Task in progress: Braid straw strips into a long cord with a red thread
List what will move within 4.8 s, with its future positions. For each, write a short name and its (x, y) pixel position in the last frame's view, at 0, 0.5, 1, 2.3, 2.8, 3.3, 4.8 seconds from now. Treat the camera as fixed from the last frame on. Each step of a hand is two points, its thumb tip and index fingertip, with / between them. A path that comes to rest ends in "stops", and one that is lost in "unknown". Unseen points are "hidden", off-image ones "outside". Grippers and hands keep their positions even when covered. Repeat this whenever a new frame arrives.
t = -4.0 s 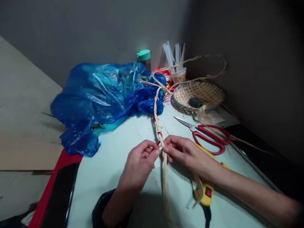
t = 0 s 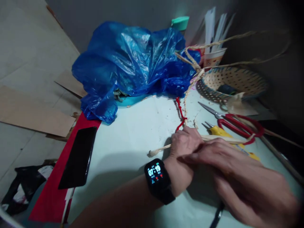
braided straw cord with red thread: hidden (198, 81) (196, 86) stops
pale straw strip: (237, 104) (237, 104) (237, 104) outside outside (217, 126) (215, 118)
right hand: (213, 172)/(191, 161) (215, 120)/(203, 123) (203, 132)/(201, 138) outside unknown

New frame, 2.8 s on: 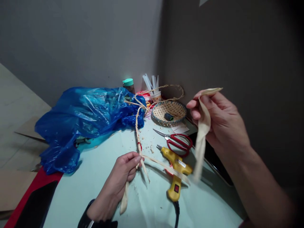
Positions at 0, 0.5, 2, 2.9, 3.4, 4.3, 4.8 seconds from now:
pale straw strip: (203, 127) (155, 151) (154, 144) (139, 162) (150, 165) (180, 118) (175, 116)
left hand: (143, 156)/(141, 161) (142, 156)/(141, 158) (133, 154)/(135, 150) (140, 157)/(141, 154) (144, 159)/(143, 154) (142, 160)/(142, 162) (140, 158)/(141, 159)
right hand: (198, 98)/(195, 100) (158, 137)/(159, 135) (158, 141)/(161, 143) (147, 154)/(148, 155) (149, 146)/(153, 150) (194, 105)/(202, 104) (180, 116)/(182, 115)

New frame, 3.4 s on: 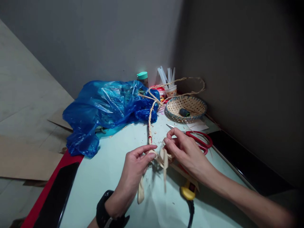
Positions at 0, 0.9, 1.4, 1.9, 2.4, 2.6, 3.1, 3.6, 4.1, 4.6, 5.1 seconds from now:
pale straw strip: (164, 158) (202, 112) (194, 111) (163, 153) (218, 93) (211, 95) (180, 129) (225, 129) stops
pale straw strip: hidden hidden (140, 128) (156, 130) (173, 132) (173, 132) (173, 132) (176, 129) (161, 145) (161, 161) (162, 161)
left hand: (158, 152)/(157, 147) (156, 152)/(155, 155) (154, 151)/(155, 152) (156, 152)/(157, 154) (153, 151)/(155, 148) (153, 151)/(155, 148) (153, 152)/(155, 149) (153, 151)/(155, 149) (153, 152)/(149, 149) (153, 155)/(149, 152) (154, 153)/(152, 152)
right hand: (164, 140)/(169, 144) (223, 97)/(233, 96) (201, 110)/(204, 109) (155, 138)/(154, 144) (214, 98)/(211, 105) (209, 100)/(205, 108) (187, 123)/(183, 122) (182, 125)/(182, 129) (166, 148)/(166, 148) (168, 167)/(174, 179) (169, 170)/(175, 178)

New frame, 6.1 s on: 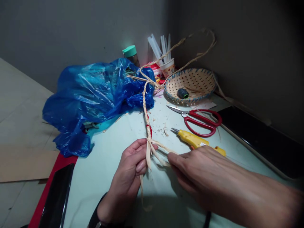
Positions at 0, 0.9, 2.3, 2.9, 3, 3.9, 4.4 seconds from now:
braided straw cord with red thread: (145, 109) (144, 110) (138, 113) (140, 111) (141, 112) (141, 111) (138, 110)
pale straw strip: (162, 161) (166, 182) (131, 217) hidden hidden hidden hidden
left hand: (153, 146)/(153, 143) (151, 144)/(151, 141) (151, 149)/(150, 140) (152, 150)/(149, 146) (151, 150)/(146, 147) (146, 151)/(149, 158) (164, 165)/(167, 163)
right hand: (181, 171)/(177, 175) (169, 165)/(177, 167) (148, 148)/(143, 139) (150, 147)/(153, 155) (151, 148)/(155, 157) (154, 148)/(158, 156) (149, 146)/(151, 152)

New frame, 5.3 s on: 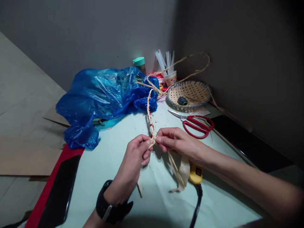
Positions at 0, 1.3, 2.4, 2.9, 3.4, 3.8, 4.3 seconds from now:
left hand: (154, 140)/(152, 143) (157, 143)/(154, 150) (156, 144)/(158, 153) (157, 153)/(159, 162) (169, 158)/(167, 171) (158, 142)/(155, 143) (158, 141)/(155, 143)
right hand: (155, 139)/(160, 148) (164, 148)/(166, 152) (157, 142)/(163, 155) (159, 144)/(168, 154) (156, 142)/(159, 155) (159, 142)/(156, 155) (158, 146)/(156, 156)

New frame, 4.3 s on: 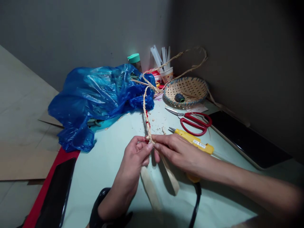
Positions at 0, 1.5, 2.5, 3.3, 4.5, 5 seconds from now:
left hand: (155, 141)/(152, 143) (150, 148)/(144, 141) (151, 158)/(154, 162) (152, 148)/(154, 144) (153, 149)/(149, 156) (152, 148)/(149, 154)
right hand: (155, 146)/(152, 156) (154, 145)/(154, 152) (152, 147)/(159, 161) (153, 150)/(153, 160) (166, 175)/(155, 171) (158, 174)/(151, 170)

